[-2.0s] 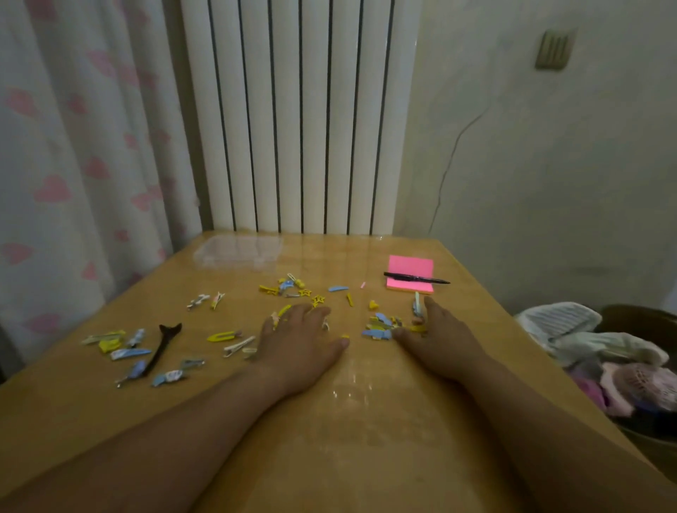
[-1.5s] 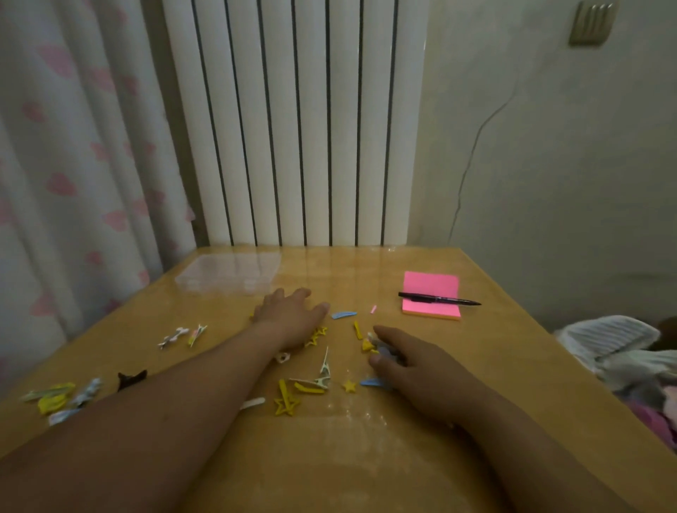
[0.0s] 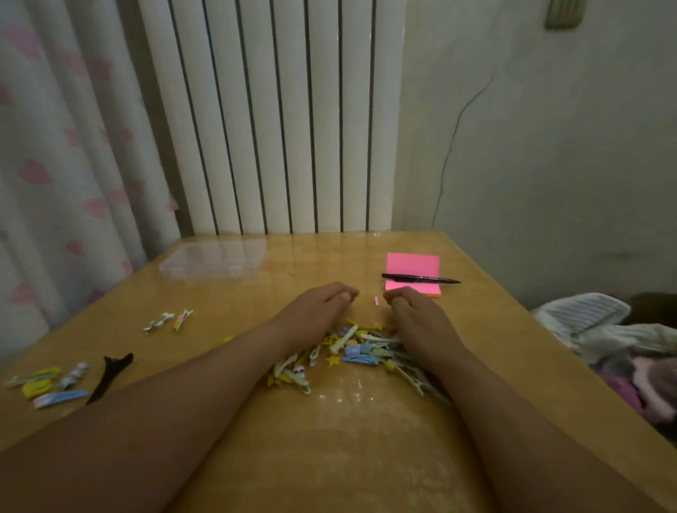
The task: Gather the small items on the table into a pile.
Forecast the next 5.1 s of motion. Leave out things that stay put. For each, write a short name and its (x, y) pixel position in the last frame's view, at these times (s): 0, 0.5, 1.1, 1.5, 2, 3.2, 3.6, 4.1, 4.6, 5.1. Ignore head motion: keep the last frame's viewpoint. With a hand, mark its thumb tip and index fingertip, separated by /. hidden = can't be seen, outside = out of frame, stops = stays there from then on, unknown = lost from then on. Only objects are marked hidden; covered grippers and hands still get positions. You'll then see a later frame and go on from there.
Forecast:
pile of colorful hair clips: (349, 351) (353, 351) (311, 363) (298, 372) (293, 370) (276, 374) (281, 381) (278, 387) (294, 380) (304, 376)
long black hair clip: (107, 379) (107, 379) (107, 379) (107, 379) (125, 362) (267, 369) (263, 390) (266, 409) (269, 399) (275, 392)
left hand: (345, 295)/(359, 296) (341, 317)/(360, 320) (298, 364)/(296, 334) (271, 365)/(276, 345) (114, 369)/(114, 355) (222, 328)/(239, 323) (269, 319)/(295, 320) (257, 340)/(286, 339) (296, 452)/(271, 342) (309, 439)/(280, 334)
right hand: (399, 301)/(382, 298) (381, 310)/(369, 300) (320, 348)/(331, 330) (286, 345)/(290, 328) (286, 325)/(282, 324) (307, 311)/(299, 329) (309, 313)/(305, 338) (314, 316)/(298, 326) (323, 325)/(322, 336) (332, 317)/(325, 336)

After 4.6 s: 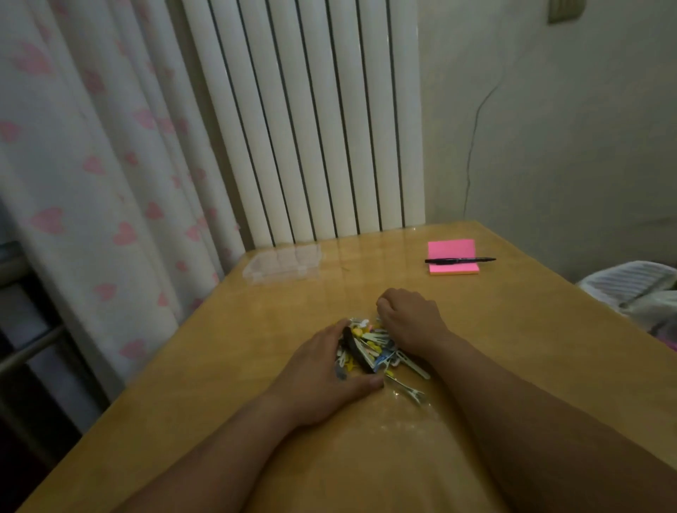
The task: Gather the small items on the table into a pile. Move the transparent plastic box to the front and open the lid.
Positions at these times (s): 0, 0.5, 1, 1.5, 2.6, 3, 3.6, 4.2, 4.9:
transparent plastic compartment box: (284, 262) (284, 262) (284, 262) (284, 262) (284, 262) (284, 262) (284, 262) (284, 262) (370, 272)
pile of colorful hair clips: (365, 348) (372, 346) (371, 345) (372, 345) (364, 349) (365, 357) (374, 370) (364, 357) (364, 357)
long black hair clip: (357, 351) (360, 346) (358, 345) (357, 349) (363, 349) (365, 362) (373, 366) (366, 363) (358, 361)
left hand: (384, 380)/(349, 314) (392, 372)/(355, 308) (392, 372)/(354, 309) (389, 375)/(352, 304) (362, 300)/(370, 307) (353, 301)/(359, 298) (347, 294)/(359, 312) (249, 270)/(232, 268) (329, 267)/(332, 277)
right hand: (385, 300)/(383, 311) (391, 294)/(385, 312) (384, 295)/(379, 313) (383, 301)/(387, 304) (365, 367)/(371, 303) (362, 326)/(374, 296) (355, 316)/(353, 318) (309, 278)/(313, 251) (404, 287)/(409, 267)

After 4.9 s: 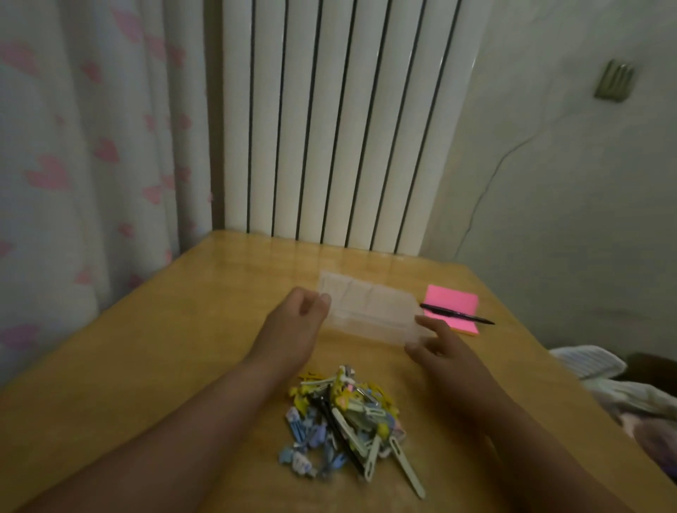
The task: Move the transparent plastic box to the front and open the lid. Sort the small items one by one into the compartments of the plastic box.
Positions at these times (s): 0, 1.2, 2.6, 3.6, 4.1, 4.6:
transparent plastic compartment box: (368, 310) (395, 336) (378, 327) stops
tiny pale hair clip: hidden hidden (376, 385) (367, 301) (335, 317) hidden
left hand: (325, 294)/(324, 306) (378, 328)/(358, 306) (316, 328)/(317, 336) (329, 331)/(334, 326) (332, 338)/(337, 340) (333, 338)/(339, 346)
right hand: (407, 343)/(414, 317) (404, 362)/(462, 312) (376, 383)/(376, 384) (367, 290)/(368, 292) (332, 315)/(336, 318) (374, 335)/(376, 344)

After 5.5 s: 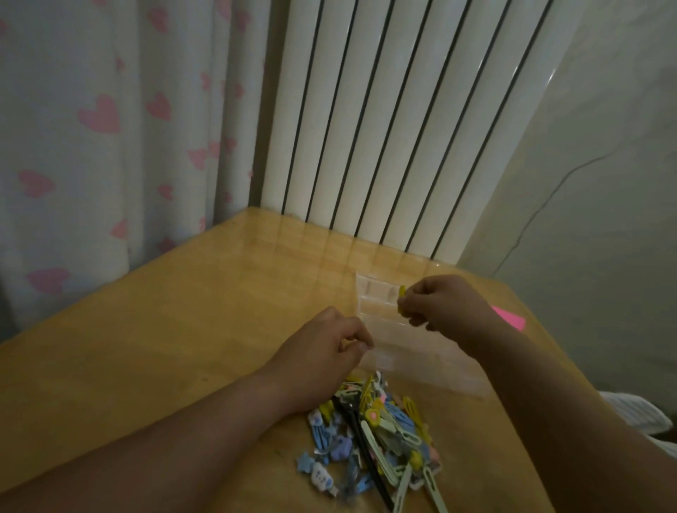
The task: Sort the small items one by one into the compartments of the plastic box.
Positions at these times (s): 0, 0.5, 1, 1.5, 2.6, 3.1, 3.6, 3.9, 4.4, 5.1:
small yellow hair clip: (402, 296) (376, 318) (369, 321) stops
small yellow hair clip: (413, 413) (413, 413) (413, 413) (406, 404) (384, 303) (365, 319) stops
tiny hair clip: hidden hidden hidden hidden hidden (392, 391) (416, 332) (384, 308) hidden hidden
left hand: (368, 340)/(372, 346) (365, 340)/(370, 344) (366, 340)/(375, 326) (362, 339)/(372, 325) (363, 339)/(372, 340) (365, 339)/(374, 346) (368, 340)/(372, 348) (369, 340)/(374, 347) (367, 338)/(374, 346) (360, 338)/(372, 335)
right hand: (401, 302)/(402, 310) (377, 318)/(388, 327) (409, 391)/(418, 396) (407, 409)/(422, 422) (382, 298)/(390, 311) (394, 391)/(396, 387) (418, 329)/(419, 331) (383, 305)/(389, 306) (408, 299)/(406, 303) (396, 402)/(397, 397)

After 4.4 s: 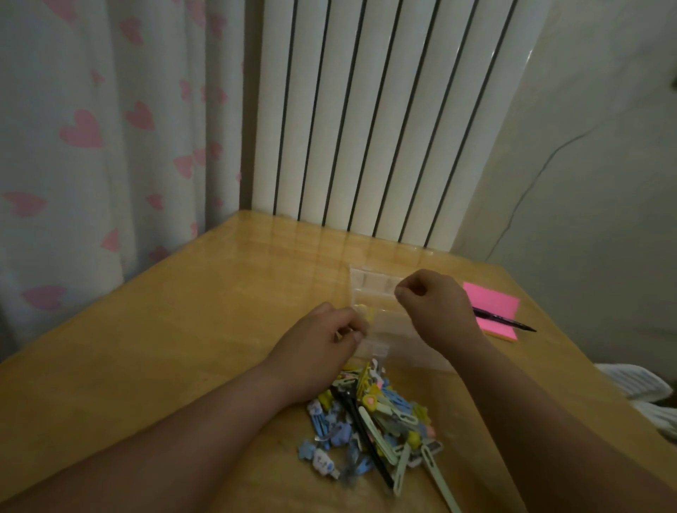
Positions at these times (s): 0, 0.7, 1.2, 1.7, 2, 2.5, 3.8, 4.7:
light blue hair clip: (398, 400) (391, 391) (415, 322) (379, 306) (372, 311) (380, 320) stops
pale green clip with blue ornament: hidden hidden hidden hidden hidden hidden (406, 380) (425, 313)
right hand: (400, 288)/(399, 292) (393, 388)/(395, 383) (417, 325)/(419, 330) (381, 309)/(392, 317) (373, 307)/(385, 317) (415, 288)/(414, 306) (407, 367)/(406, 373) (428, 313)/(430, 301)

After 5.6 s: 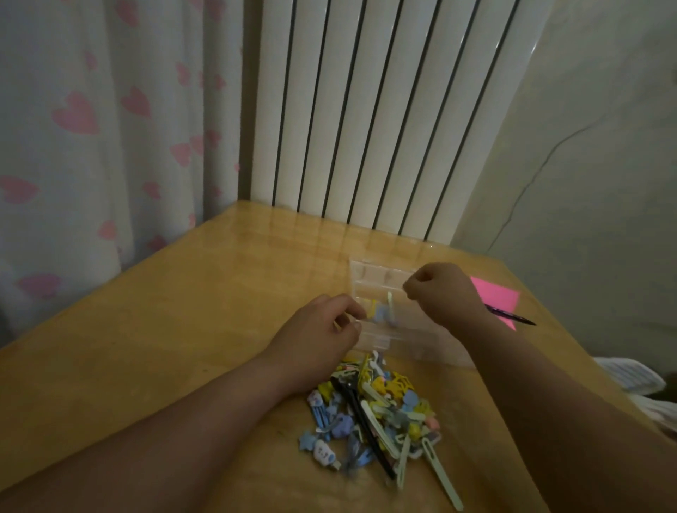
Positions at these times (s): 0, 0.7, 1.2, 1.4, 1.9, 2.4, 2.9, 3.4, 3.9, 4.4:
yellow star hair clip: (399, 386) (397, 387) (428, 310) (421, 290) (401, 309) (400, 309) (400, 309) (400, 309) (400, 309) hidden
blue flower hair clip: (410, 400) (410, 400) (410, 400) (410, 400) (410, 400) (410, 400) (417, 404) (441, 302) (409, 296) (402, 313)
right hand: (409, 286)/(409, 292) (400, 385)/(393, 369) (437, 311)/(438, 317) (426, 291)/(430, 295) (410, 305)/(403, 310) (426, 336)/(420, 343) (415, 400)/(419, 399) (454, 311)/(446, 313) (415, 301)/(421, 308) (406, 307)/(414, 316)

